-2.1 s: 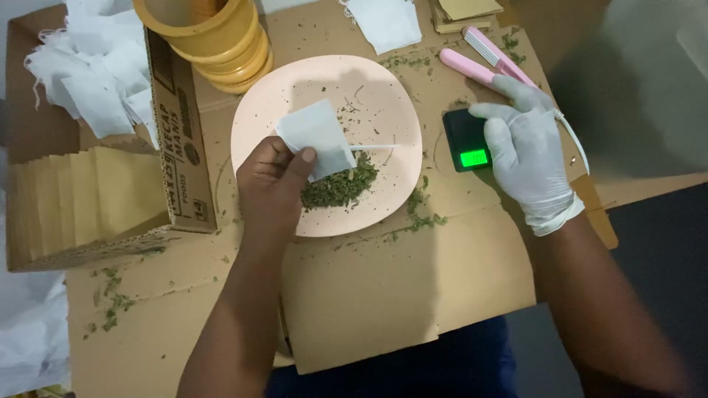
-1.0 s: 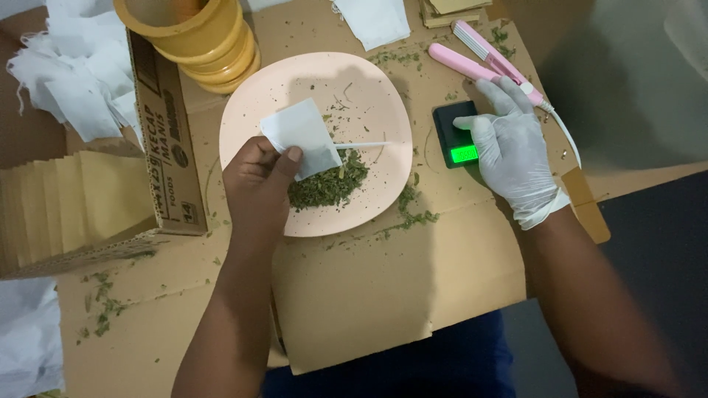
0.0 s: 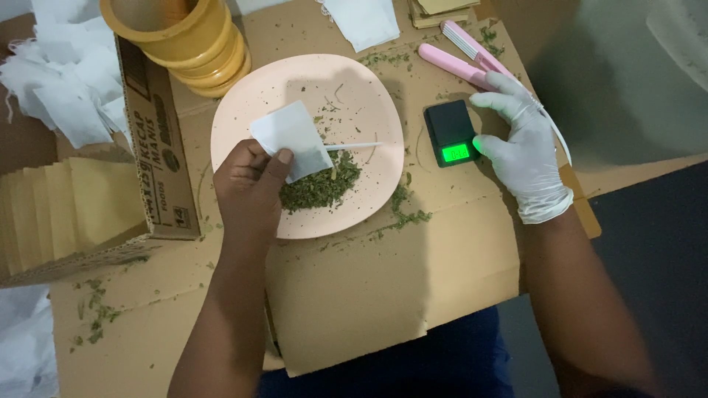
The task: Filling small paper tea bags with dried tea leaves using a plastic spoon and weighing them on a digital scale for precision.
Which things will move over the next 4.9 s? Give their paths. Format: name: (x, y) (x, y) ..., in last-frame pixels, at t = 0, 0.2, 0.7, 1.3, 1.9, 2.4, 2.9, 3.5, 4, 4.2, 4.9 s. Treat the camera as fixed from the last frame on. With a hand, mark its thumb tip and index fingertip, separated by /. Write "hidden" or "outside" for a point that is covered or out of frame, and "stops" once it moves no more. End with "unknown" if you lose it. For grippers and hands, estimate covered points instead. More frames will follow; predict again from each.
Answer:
white paper tea bag: (292, 139) (292, 140) (293, 140) (302, 144) (309, 138) (458, 93) (457, 105) (451, 114) stops
left hand: (286, 153)/(282, 154) (286, 153)/(283, 148) (287, 152)/(284, 153) (294, 158)/(293, 154) (303, 160)/(296, 148) (288, 153)/(282, 137) (286, 150)/(274, 128) stops
right hand: (481, 140)/(473, 101) (478, 139)/(470, 101) (479, 140)/(467, 101) (407, 143)/(408, 113) (327, 152)/(330, 112) (480, 112)/(479, 107) (479, 103)/(451, 91) (487, 97)/(476, 80) (495, 98)/(482, 77) stops

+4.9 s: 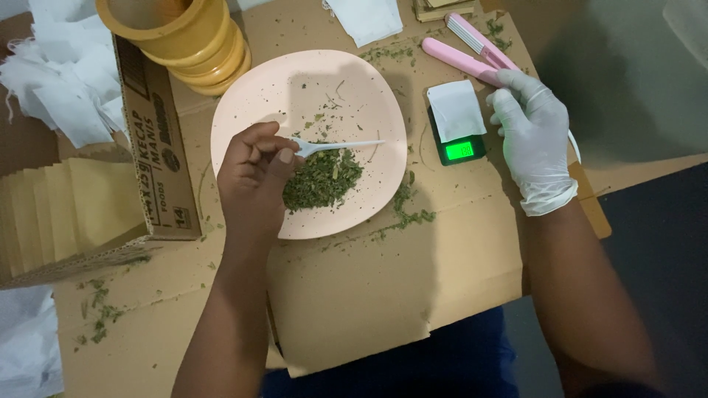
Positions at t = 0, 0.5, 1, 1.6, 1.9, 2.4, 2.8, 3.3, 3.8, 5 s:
white paper tea bag: (456, 111) (456, 111) (456, 111) (460, 107) (459, 83) (288, 118) (226, 128) (217, 130) (243, 135) (259, 131)
white plastic spoon: (332, 145) (332, 145) (332, 145) (332, 145) (332, 145) (332, 145) (332, 145) (328, 142) (338, 90) (330, 111)
left hand: (288, 150)/(277, 129) (287, 150)/(276, 129) (287, 151)/(278, 129) (284, 153)/(276, 129) (294, 155)/(284, 132) (285, 153)/(270, 113) (227, 134)/(217, 113) (211, 133)/(222, 127) (234, 145)/(222, 165) (263, 157)/(223, 112)
right hand: (503, 92)/(492, 72) (503, 94)/(490, 73) (491, 98)/(487, 76) (485, 98)/(490, 67) (480, 87)/(482, 57) (306, 132)/(296, 84) (308, 125)/(298, 100) (341, 141)/(338, 133) (350, 91)/(349, 83) (335, 106)/(332, 102)

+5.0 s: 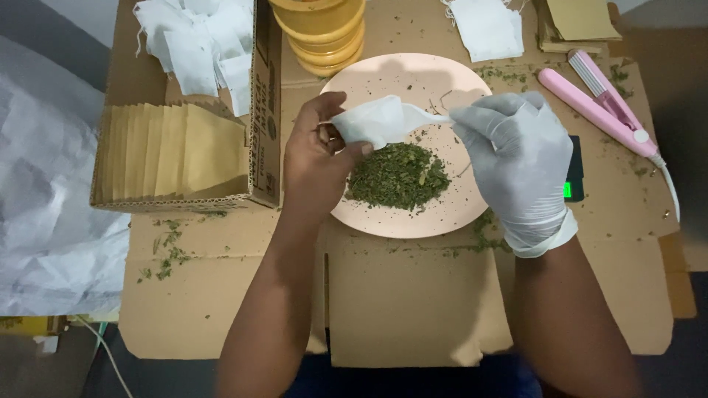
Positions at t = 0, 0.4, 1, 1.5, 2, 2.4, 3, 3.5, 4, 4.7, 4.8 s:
white paper tea bag: (371, 123) (382, 128) (392, 125) stops
left hand: (370, 149)/(343, 97) (351, 137)/(358, 100) (364, 142)/(368, 116) (359, 139)/(366, 115) (361, 137)/(367, 113) (360, 137)/(362, 112) stops
right hand: (454, 117)/(457, 112) (449, 123)/(452, 114) (456, 120)/(453, 118) (449, 125)/(448, 120) (445, 130)/(447, 120) (447, 129)/(450, 119) (446, 128)/(449, 121) (449, 127)/(452, 118) (453, 124)/(455, 119) (457, 130)/(456, 119) (453, 133)/(451, 121)

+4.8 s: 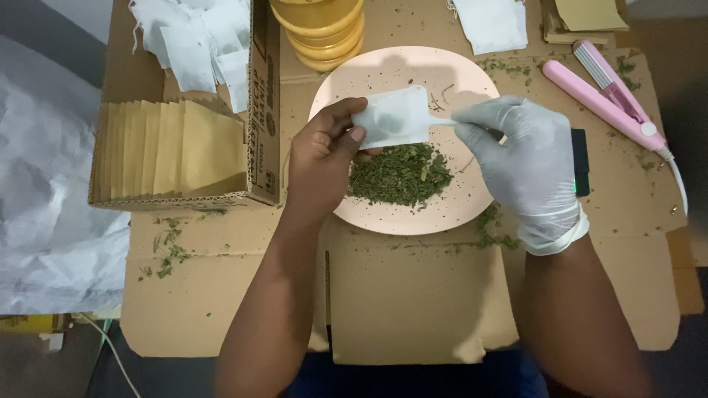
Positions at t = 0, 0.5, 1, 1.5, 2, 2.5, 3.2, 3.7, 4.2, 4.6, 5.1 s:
white paper tea bag: (393, 117) (390, 116) (380, 113) (393, 118) (389, 116) (378, 110) (359, 93) (349, 87) (345, 92) (395, 115) (401, 131)
white plastic spoon: (437, 121) (435, 120) (451, 112) (437, 123) (434, 120) (450, 112) (471, 94) (448, 123) (423, 145) (424, 144) hidden
left hand: (360, 132)/(360, 104) (358, 129)/(359, 104) (348, 127)/(349, 102) (360, 132)/(360, 104) (358, 128)/(356, 101) (347, 121)/(345, 96) (333, 115)/(313, 76) (332, 115)/(306, 74) (350, 125)/(321, 83) (396, 145)/(383, 106) (394, 137)/(401, 113)
right hand: (456, 127)/(454, 114) (458, 126)/(455, 115) (471, 116)/(470, 106) (453, 127)/(451, 114) (458, 125)/(453, 115) (466, 116)/(465, 104) (498, 101)/(497, 87) (471, 122)/(472, 116) (447, 147)/(439, 136) (432, 118)/(430, 103) (426, 120)/(427, 108)

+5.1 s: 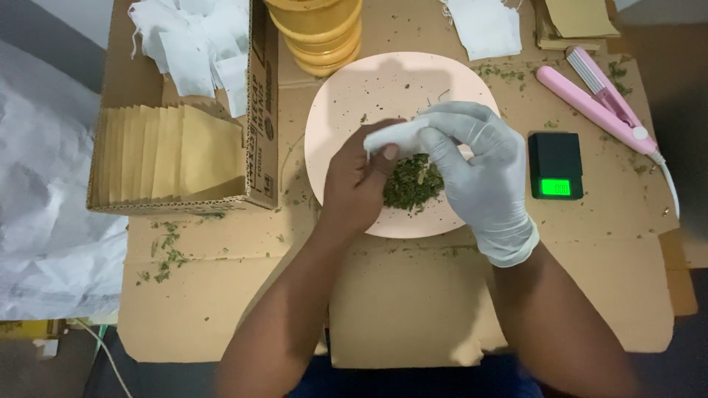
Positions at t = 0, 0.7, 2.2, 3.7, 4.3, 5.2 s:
white paper tea bag: (398, 136) (405, 136) (399, 141) (392, 152) (380, 130) (380, 129)
left hand: (391, 142)/(399, 118) (368, 130)/(366, 126) (349, 127)/(349, 105) (392, 143)/(388, 134) (378, 129)/(378, 125) (376, 136)/(377, 121)
right hand: (423, 125)/(424, 114) (435, 129)/(435, 124) (422, 128)/(420, 129) (415, 138)/(415, 132) (401, 148)/(409, 118) (410, 141)/(420, 110)

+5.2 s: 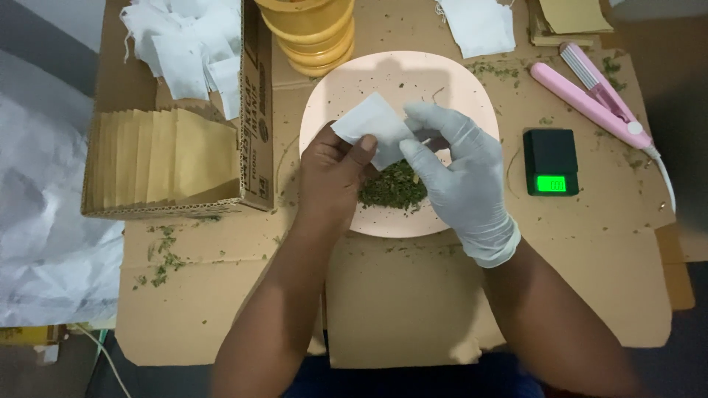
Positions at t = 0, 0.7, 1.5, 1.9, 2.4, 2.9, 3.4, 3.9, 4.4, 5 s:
white paper tea bag: (374, 129) (378, 137) (378, 132) (383, 134) (384, 137) (384, 137) (385, 137) (385, 138) (386, 139) (446, 145)
left hand: (370, 136)/(371, 121) (376, 139)/(363, 125) (368, 141)/(365, 127) (374, 140)/(369, 124) (376, 141)/(370, 124) (376, 141)/(373, 126) (379, 146)/(372, 131) (380, 146)/(373, 130) (380, 146)/(373, 132) (436, 151)/(433, 134)
right hand: (403, 141)/(413, 109) (413, 132)/(412, 100) (584, 155)/(563, 141) (581, 155)/(555, 146) (577, 153)/(555, 146) (577, 156)/(559, 145) (588, 175)/(597, 142) (586, 176)/(585, 142) (610, 162)/(624, 129) (484, 173)/(485, 145)

